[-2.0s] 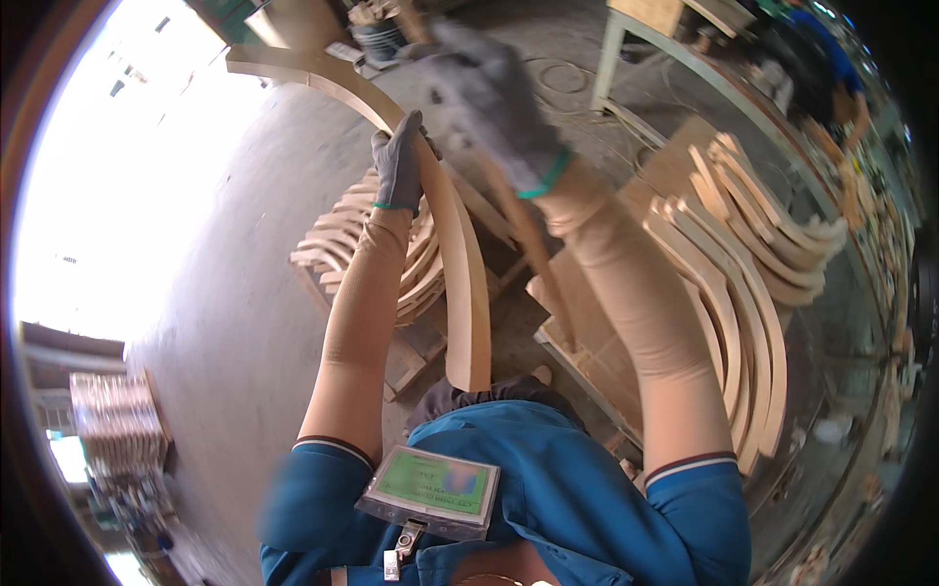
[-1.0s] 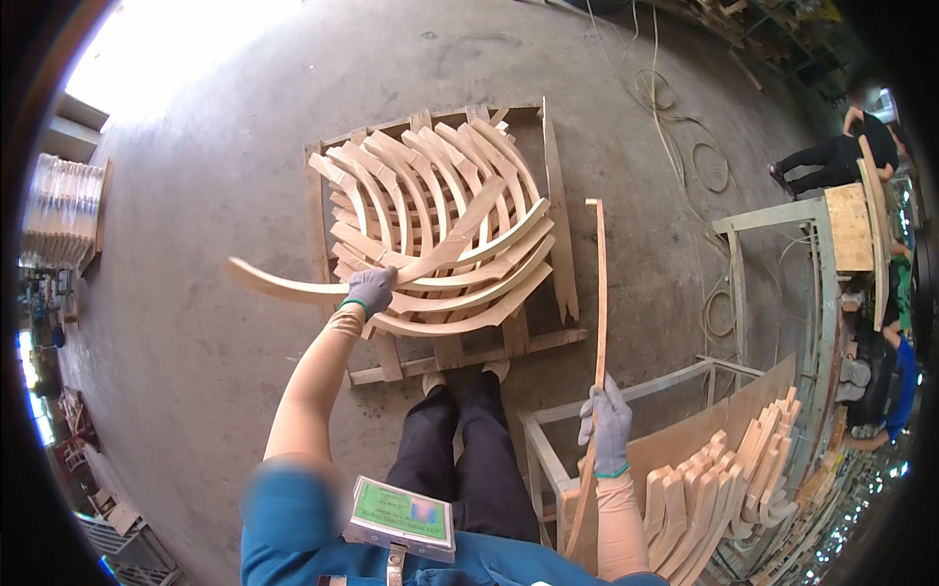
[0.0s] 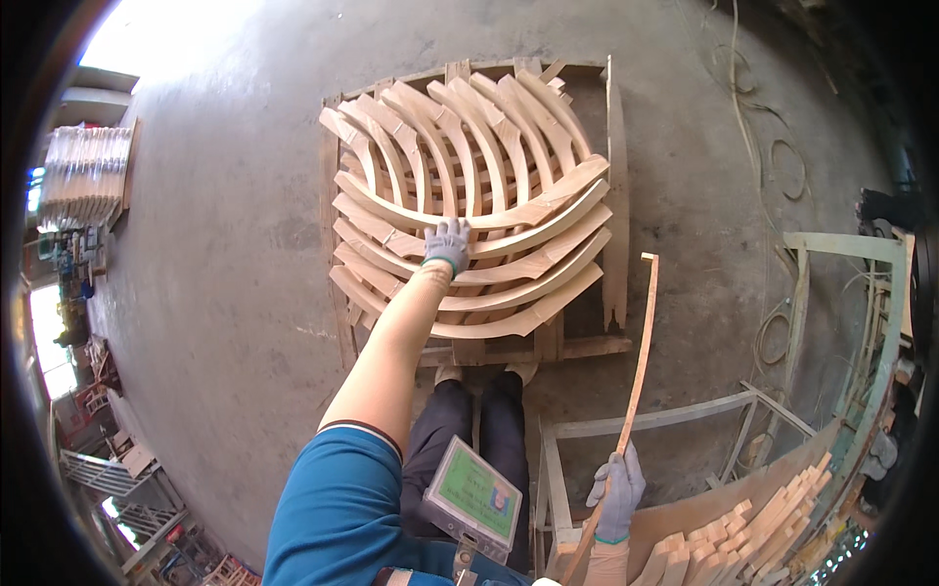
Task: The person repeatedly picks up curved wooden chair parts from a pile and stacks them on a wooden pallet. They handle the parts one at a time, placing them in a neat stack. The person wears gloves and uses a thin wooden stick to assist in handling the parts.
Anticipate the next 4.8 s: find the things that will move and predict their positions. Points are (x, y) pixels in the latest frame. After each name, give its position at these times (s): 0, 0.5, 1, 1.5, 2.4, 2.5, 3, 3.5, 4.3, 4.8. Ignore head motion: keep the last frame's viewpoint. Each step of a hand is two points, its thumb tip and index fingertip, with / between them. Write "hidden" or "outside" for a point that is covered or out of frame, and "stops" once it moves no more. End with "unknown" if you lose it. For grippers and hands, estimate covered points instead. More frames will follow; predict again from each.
thin wooden stick with hooked end: (628, 425) (627, 574) outside outside outside outside hidden hidden hidden hidden
curved wooden chair part: (462, 224) (489, 213) stops
curved wooden chair part: hidden hidden (770, 562) (770, 562) (773, 565) (783, 579) (777, 559) outside outside outside
left hand: (459, 251)/(464, 221) (419, 393)/(423, 370) (601, 457)/(611, 449) outside (780, 569)/(776, 563) (789, 583)/(794, 577) (801, 574)/(820, 553) unknown
right hand: (616, 460)/(622, 437) outside/(612, 577) outside outside outside outside unknown

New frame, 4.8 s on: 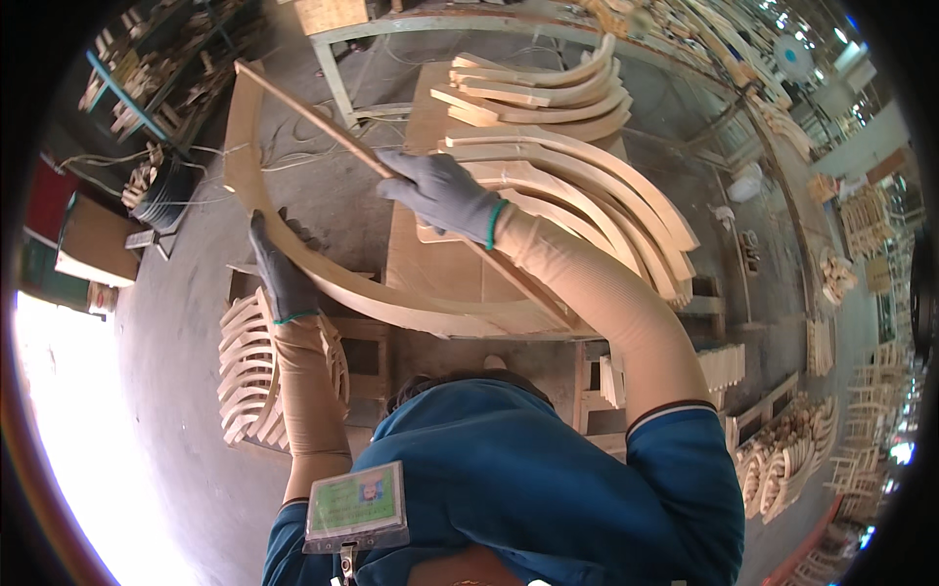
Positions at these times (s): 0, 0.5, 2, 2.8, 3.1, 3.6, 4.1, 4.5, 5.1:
thin wooden stick with hooked end: (403, 183) (413, 200) (258, 199) (384, 196) (402, 187) (365, 144) (253, 111) (199, 153) (186, 263)
curved wooden chair part: (301, 261) (301, 266) (209, 442) (196, 380) (183, 322) (188, 231) (178, 234) (199, 250) (199, 279)
left hand: (258, 212)/(287, 209) (259, 215)/(289, 220) (174, 425)/(183, 425) (171, 380)/(180, 378) (165, 321)/(178, 315) (179, 228)/(186, 224) (171, 234)/(175, 241) (192, 257)/(195, 262) (203, 280)/(204, 281)
right hand: (383, 187)/(382, 164) (379, 197)/(388, 192) (258, 226)/(261, 214) (385, 211)/(392, 213) (402, 205)/(408, 209) (365, 162)/(369, 163) (265, 112)/(267, 112) (209, 143)/(204, 148) (199, 237)/(193, 256)

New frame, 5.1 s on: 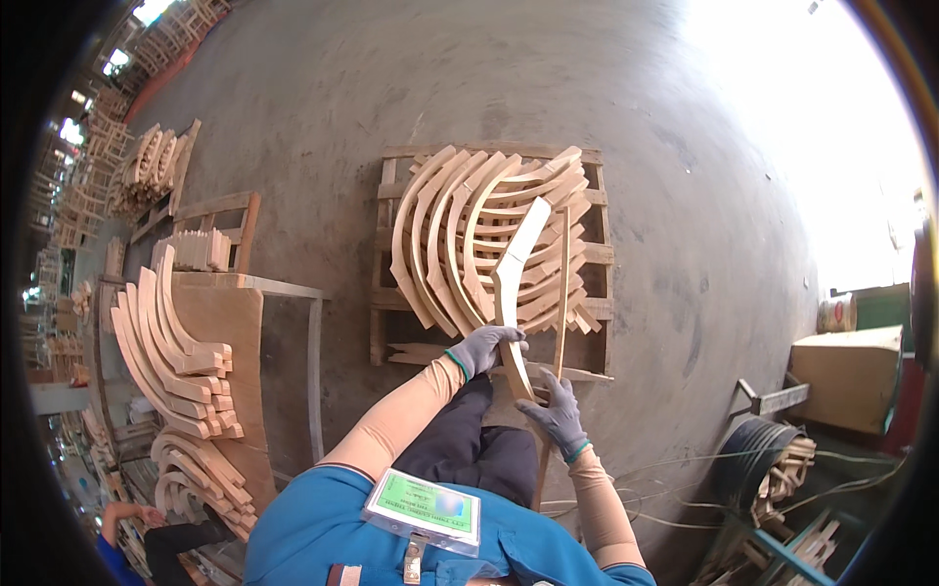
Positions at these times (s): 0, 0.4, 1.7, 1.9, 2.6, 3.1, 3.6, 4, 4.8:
thin wooden stick with hooked end: (559, 359) (551, 270) (546, 295) (577, 354) (580, 345) (548, 372) (320, 321) (192, 304) (198, 263)
curved wooden chair part: (508, 330) (526, 263) (478, 253) (478, 253) (478, 253) (478, 253) (478, 253) hidden hidden
left hand: (518, 332)/(522, 333) (510, 281)/(505, 278) (440, 472)/(433, 473) (438, 494)/(432, 491) (437, 523)/(432, 511) (395, 509)/(382, 509) (254, 466)/(245, 461) (176, 433)/(170, 432) (172, 360)/(165, 366)
right hand: (522, 403)/(544, 372) (529, 306)/(535, 281) (555, 331)/(545, 303) (589, 382)/(584, 354) (610, 364)/(607, 357) (585, 381)/(579, 371) (346, 367)/(341, 336) (200, 334)/(193, 302) (206, 285)/(207, 266)

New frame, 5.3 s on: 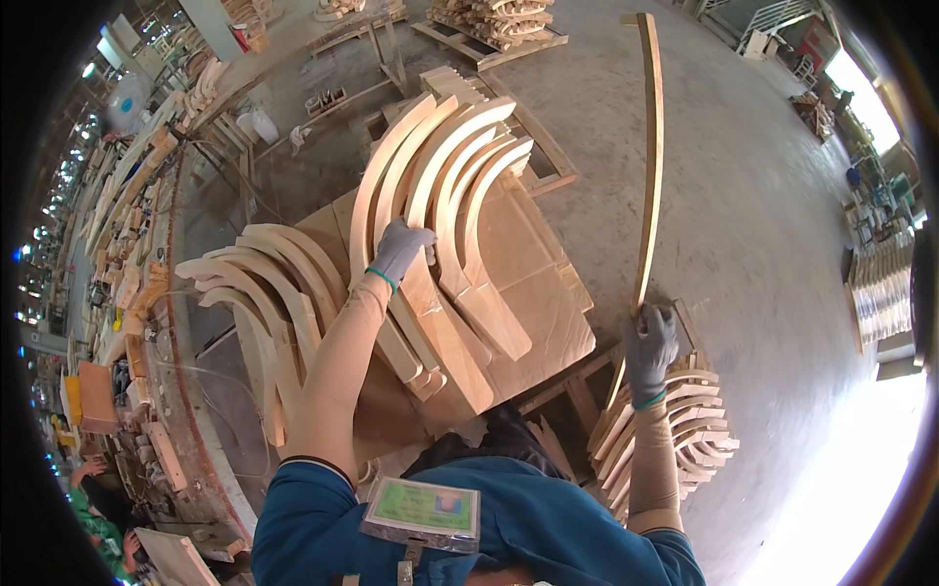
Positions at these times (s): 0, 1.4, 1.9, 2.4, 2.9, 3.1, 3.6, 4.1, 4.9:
thin wooden stick with hooked end: (643, 278) (492, 291) (476, 257) (414, 282) (447, 260) (442, 244) (464, 246) (597, 289) (580, 276)
curved wooden chair part: (414, 242) (303, 310) (309, 313) (316, 319) (329, 314) (331, 319) (366, 322) (489, 296) (519, 279)
left hand: (432, 233)/(424, 228) (314, 287)/(313, 287) (322, 291)/(322, 290) (329, 287)/(329, 284) (352, 298)/(347, 281) (360, 306)/(349, 289) (396, 308)/(379, 294) (515, 297)/(500, 289) (524, 267)/(506, 244)
right hand: (635, 310)/(642, 306) (485, 309)/(492, 276) (475, 277)/(478, 250) (416, 310)/(422, 266) (457, 301)/(464, 262) (465, 303)/(469, 265) (487, 315)/(494, 282) (587, 310)/(592, 307) (572, 288)/(570, 288)

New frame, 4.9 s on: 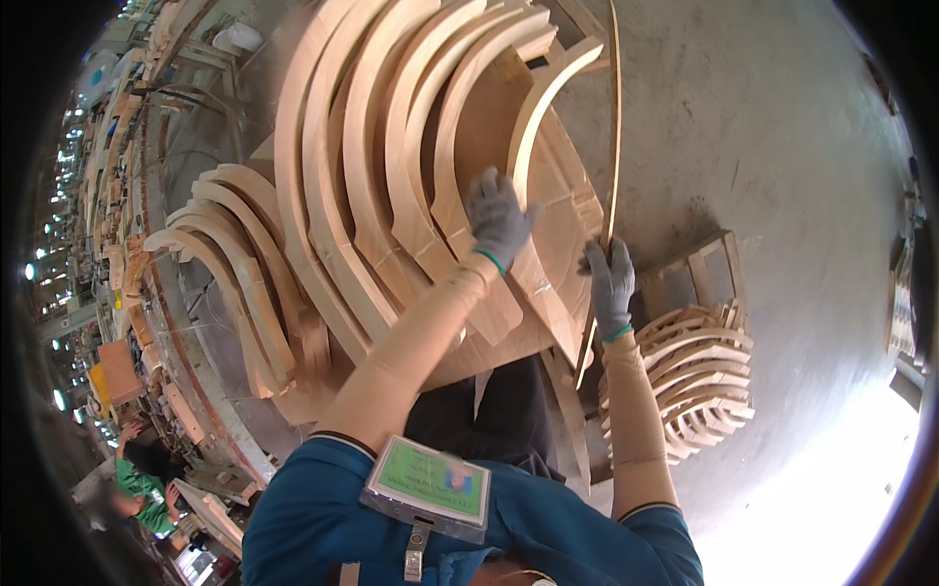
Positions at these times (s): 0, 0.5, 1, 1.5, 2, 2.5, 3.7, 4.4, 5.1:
thin wooden stick with hooked end: (609, 227) (610, 231) (625, 212) (615, 226) (599, 218) (599, 212) (593, 238) (590, 236) (511, 306)
curved wooden chair part: (445, 176) (445, 170) (454, 147) (446, 181) (457, 215) (473, 216) (490, 229) stops
curved wooden chair part: (403, 183) (403, 183) (403, 183) (403, 183) (403, 183) (403, 183) (403, 197) (381, 207) (318, 291)
left hand: (528, 199)/(502, 167) (458, 171)/(434, 156) (486, 144)/(462, 131) (474, 175)/(451, 157) (483, 225)/(456, 199) (505, 228)/(476, 205) (431, 173)/(380, 157) (415, 173)/(399, 155) (364, 245)/(340, 202)
right hand: (593, 245)/(591, 242) (594, 256)/(592, 252) (611, 216)/(606, 214) (593, 226)/(594, 237) (573, 264)/(584, 273) (578, 264)/(589, 269) (580, 270)/(587, 275) (580, 246)/(568, 260) (491, 341)/(503, 342)

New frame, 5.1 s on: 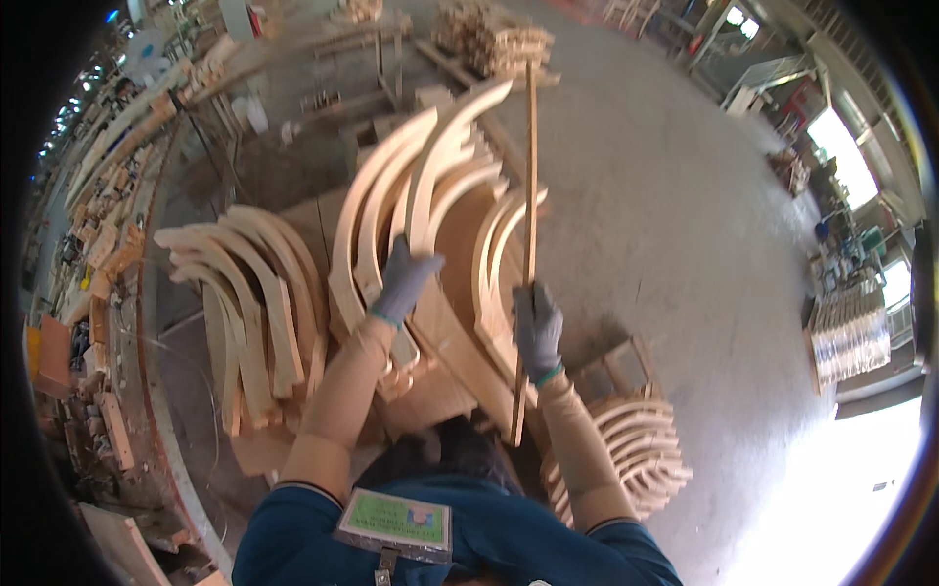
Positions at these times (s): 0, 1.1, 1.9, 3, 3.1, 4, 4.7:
thin wooden stick with hooked end: (530, 271) (530, 248) (544, 287) (545, 273) (559, 252) (507, 252) (525, 252)
curved wooden chair part: (418, 264) (423, 262) (463, 284) (457, 279) stops
curved wooden chair part: (403, 250) (403, 250) (403, 250) (395, 220) (402, 215) (408, 240) (425, 241)
left hand: (439, 256)/(418, 236) (448, 259)/(428, 242) (475, 281)/(457, 274) (410, 212)/(395, 204) (421, 206)/(409, 199) (431, 239)/(412, 226) (445, 241)/(428, 227)
right hand: (521, 288)/(521, 299) (523, 291)/(527, 295) (542, 309)/(545, 317) (542, 287)/(537, 297) (551, 261)/(545, 273) (501, 281)/(500, 293) (516, 280)/(519, 289)

